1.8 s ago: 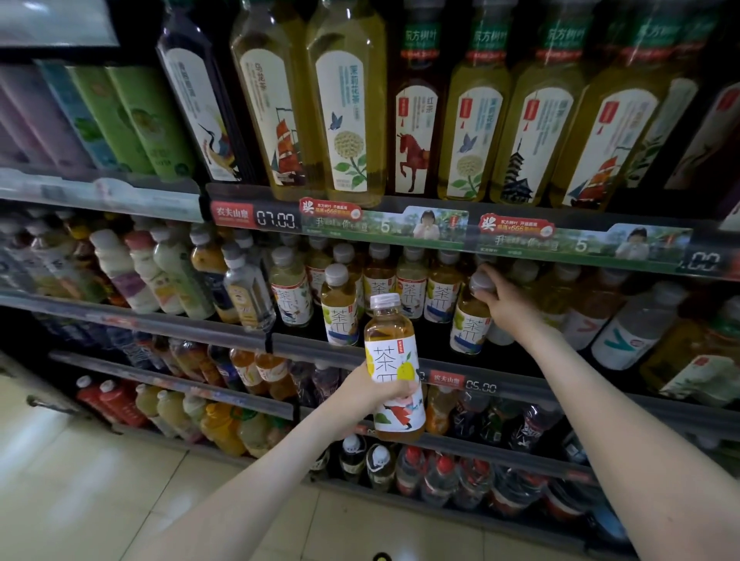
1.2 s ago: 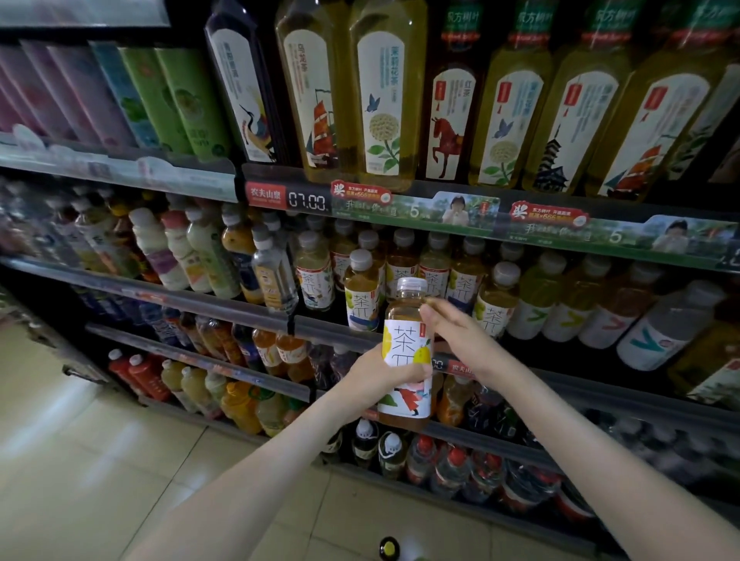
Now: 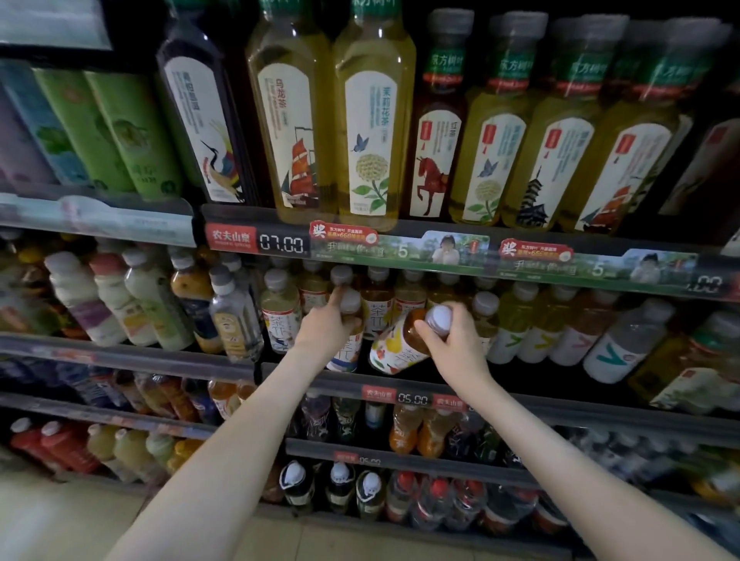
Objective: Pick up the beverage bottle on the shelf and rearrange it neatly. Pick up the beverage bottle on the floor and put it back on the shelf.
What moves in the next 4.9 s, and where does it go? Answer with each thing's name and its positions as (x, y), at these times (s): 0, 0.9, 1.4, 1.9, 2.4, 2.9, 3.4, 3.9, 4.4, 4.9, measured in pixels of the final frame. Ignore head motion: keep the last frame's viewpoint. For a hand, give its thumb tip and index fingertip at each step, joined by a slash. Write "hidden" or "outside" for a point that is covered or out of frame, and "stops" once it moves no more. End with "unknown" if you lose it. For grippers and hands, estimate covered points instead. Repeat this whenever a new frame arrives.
amber tea bottle with yellow and red label: (405, 341) (372, 326) hidden hidden hidden (394, 335) stops
amber tea bottle with yellow and blue label: (346, 333) (339, 320) hidden hidden hidden (366, 340) stops
left hand: (355, 316)/(338, 279) (353, 341)/(327, 295) (434, 225)/(437, 180) (702, 265)/(726, 204) outside outside outside outside outside outside
right hand: (417, 320)/(434, 309) (375, 332)/(381, 277) (477, 258)/(479, 229) outside outside outside outside outside outside outside

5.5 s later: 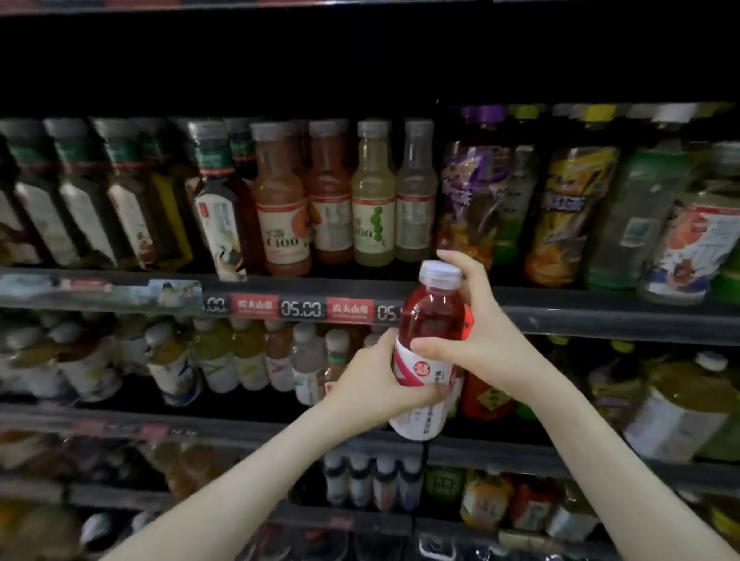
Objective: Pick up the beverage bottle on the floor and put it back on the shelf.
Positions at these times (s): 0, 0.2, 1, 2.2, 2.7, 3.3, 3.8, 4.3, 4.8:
red vitamin water bottle: (427, 350) (352, 386) (210, 413) (402, 434) (424, 436) (441, 462) (452, 425) (417, 391) (384, 390)
pale C100 juice bottle: (374, 382) (374, 382) (374, 382) (374, 382) (374, 382) (374, 382) (377, 386) (343, 401) (280, 411)
left hand: (448, 391)/(426, 340) (362, 420)/(342, 374) (114, 457)/(139, 402) (324, 377)/(344, 333) (333, 378)/(341, 351) (343, 345)/(349, 335) (380, 388)/(374, 352) (337, 399)/(324, 375) (271, 377)/(261, 354)
right hand: (409, 343)/(431, 253) (340, 344)/(342, 310) (127, 407)/(161, 373) (339, 433)/(381, 397) (366, 433)/(408, 401) (373, 444)/(421, 421) (407, 416)/(446, 383) (384, 402)/(415, 362) (350, 398)/(375, 363)

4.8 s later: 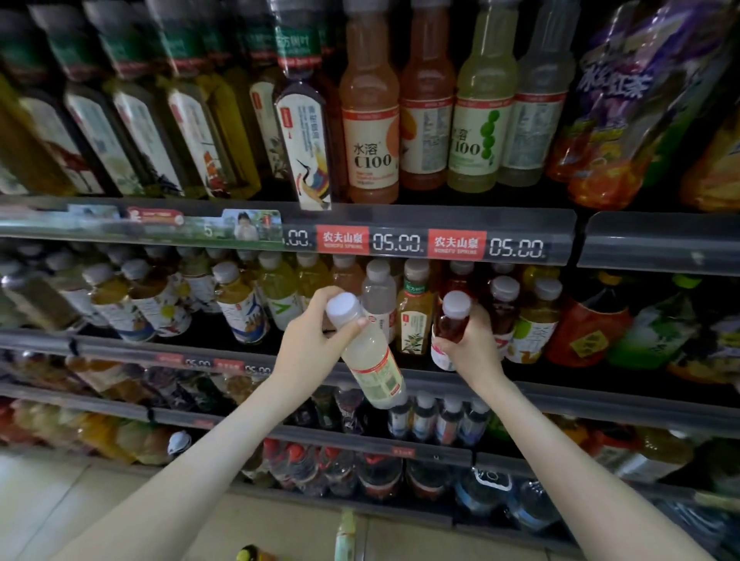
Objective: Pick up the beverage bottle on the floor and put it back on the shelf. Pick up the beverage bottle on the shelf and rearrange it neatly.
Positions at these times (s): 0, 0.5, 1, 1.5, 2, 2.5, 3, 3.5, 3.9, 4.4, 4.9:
red vitamin water bottle: (450, 332) (464, 323) (460, 329) stops
pale C100 juice bottle: (368, 353) (325, 353) (281, 363) (294, 375) (293, 439) (279, 548) outside outside outside outside hidden
green tea bottle with green neck and leaf label: (414, 310) (414, 310) (400, 319) (395, 342) (364, 457) outside outside outside outside (197, 487) (96, 377)
left hand: (362, 318)/(347, 293) (307, 305)/(296, 286) (279, 323)/(270, 294) (298, 341)/(286, 311) (300, 415)/(298, 385) (281, 547)/(281, 524) outside outside outside/(288, 554) (189, 495)/(211, 467) (95, 385)/(101, 363)
right hand: (432, 341)/(459, 305) (422, 324)/(429, 273) (395, 298)/(412, 280) (393, 338)/(408, 319) (354, 428)/(373, 402) outside/(368, 554) outside outside (288, 513)/(301, 497) (180, 426)/(194, 425) (47, 360)/(79, 349)

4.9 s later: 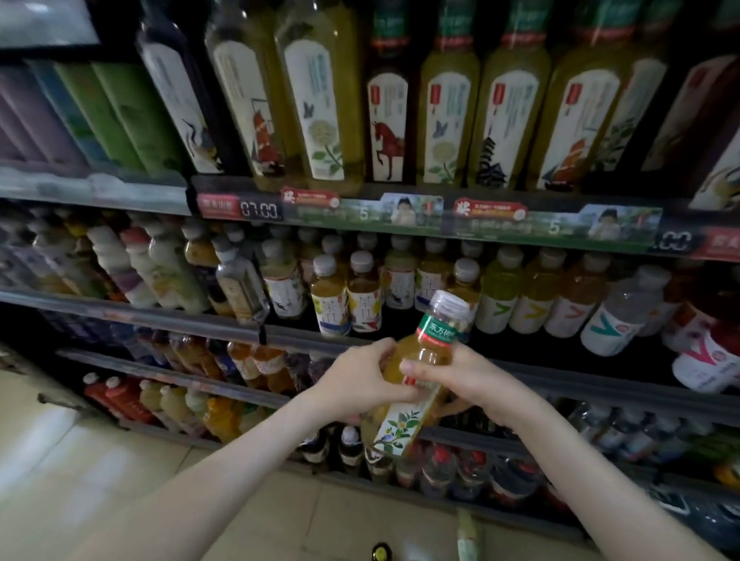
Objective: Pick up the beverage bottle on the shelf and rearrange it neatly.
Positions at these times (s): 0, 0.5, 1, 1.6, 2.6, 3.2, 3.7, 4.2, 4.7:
green tea bottle with green neck and leaf label: (412, 382) (406, 330) (405, 320) (365, 315) (722, 145) (663, 94) (663, 91) (658, 106) (658, 106)
left hand: (427, 391)/(408, 366) (362, 317)/(352, 274) (332, 303)/(320, 263) (330, 311)/(333, 260) (523, 181)/(546, 119) (569, 164)/(590, 63) (570, 159)/(594, 66) outside outside
right hand: (398, 363)/(400, 350) (388, 334)/(399, 326) (389, 323)/(400, 319) (346, 320)/(358, 313) (652, 152)/(683, 134) (617, 96)/outside (619, 156)/(667, 44) outside outside

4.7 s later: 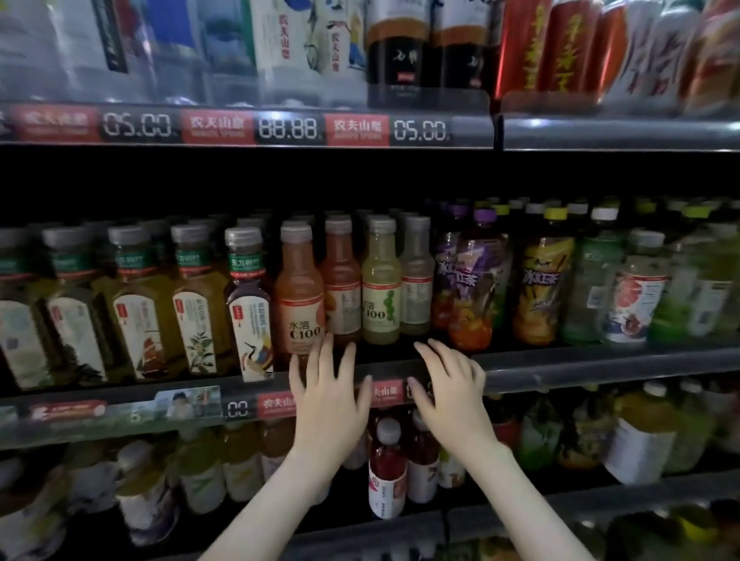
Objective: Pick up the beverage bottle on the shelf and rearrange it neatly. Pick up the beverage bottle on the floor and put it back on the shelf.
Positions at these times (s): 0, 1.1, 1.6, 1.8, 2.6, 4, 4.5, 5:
pale tea bottle with orange and blue label: (635, 290) (635, 290) (635, 290) (636, 295) (654, 463) outside outside outside
left hand: (366, 381)/(349, 357) (495, 347)/(486, 306) (615, 337)/(605, 298) (631, 334)/(620, 291) (724, 539)/(649, 459) outside outside outside
right hand: (413, 375)/(419, 345) (560, 312)/(582, 279) (626, 272)/(654, 216) (639, 280)/(660, 228) outside/(672, 384) outside outside outside

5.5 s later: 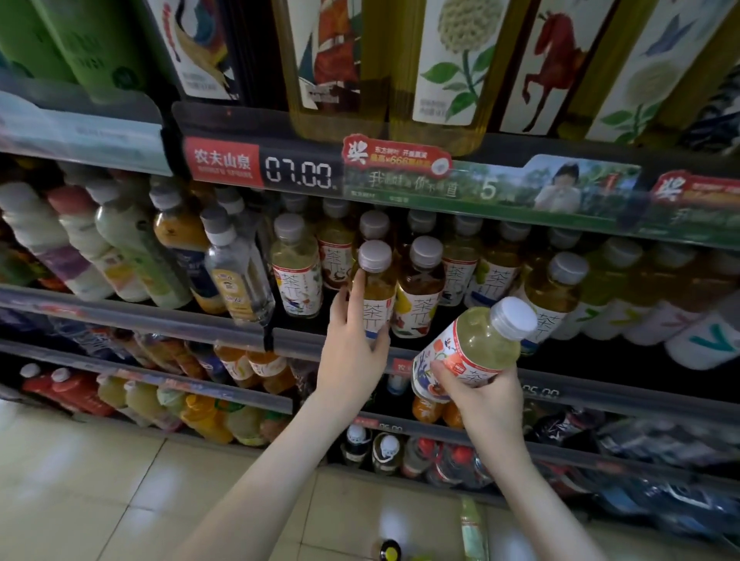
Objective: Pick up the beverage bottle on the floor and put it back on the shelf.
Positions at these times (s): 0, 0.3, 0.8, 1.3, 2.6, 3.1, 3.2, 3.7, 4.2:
pale tea bottle with orange and blue label: (468, 352) (484, 332) (461, 300) (464, 305) (364, 323) (374, 325) (379, 324) (431, 326) (431, 334)
pale tea bottle with orange and blue label: (296, 268) (296, 268) (296, 268) (296, 268) (280, 284) (300, 289) (310, 292) (305, 287) (331, 288)
left hand: (388, 324)/(360, 266) (413, 349)/(406, 288) (408, 344)/(413, 288) (383, 331)/(376, 272) (289, 304)/(267, 263) (297, 260)/(285, 226) (309, 264)/(295, 232) (298, 252)/(275, 231) (338, 258)/(326, 226)
right hand: (430, 368)/(465, 338) (444, 344)/(490, 315) (433, 312)/(473, 286) (435, 314)/(486, 270) (325, 346)/(376, 285) (340, 344)/(387, 290) (345, 343)/(391, 290) (398, 339)/(455, 286) (400, 350)/(454, 297)

